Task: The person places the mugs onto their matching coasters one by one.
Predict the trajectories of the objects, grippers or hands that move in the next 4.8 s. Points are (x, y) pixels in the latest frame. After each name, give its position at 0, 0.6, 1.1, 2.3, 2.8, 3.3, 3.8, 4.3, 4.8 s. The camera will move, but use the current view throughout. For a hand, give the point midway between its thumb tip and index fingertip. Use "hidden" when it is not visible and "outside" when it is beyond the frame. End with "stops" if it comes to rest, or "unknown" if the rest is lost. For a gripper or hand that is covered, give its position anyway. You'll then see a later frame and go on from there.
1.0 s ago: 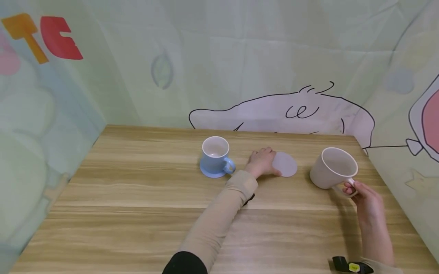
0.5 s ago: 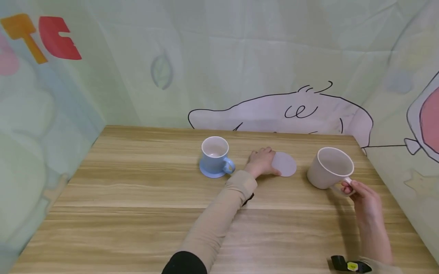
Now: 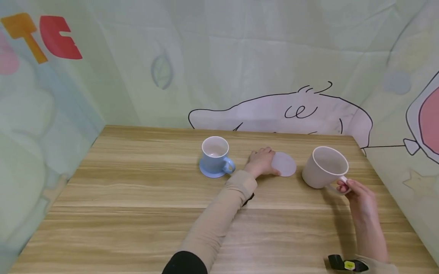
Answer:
large pale pink mug: (325, 167) (320, 166) (317, 165) (315, 163) (311, 159) (306, 159) (302, 158) (297, 157) (295, 155)
right hand: (334, 179) (330, 177) (326, 175) (325, 174) (321, 170) (316, 168) (312, 168) (308, 166) (305, 164)

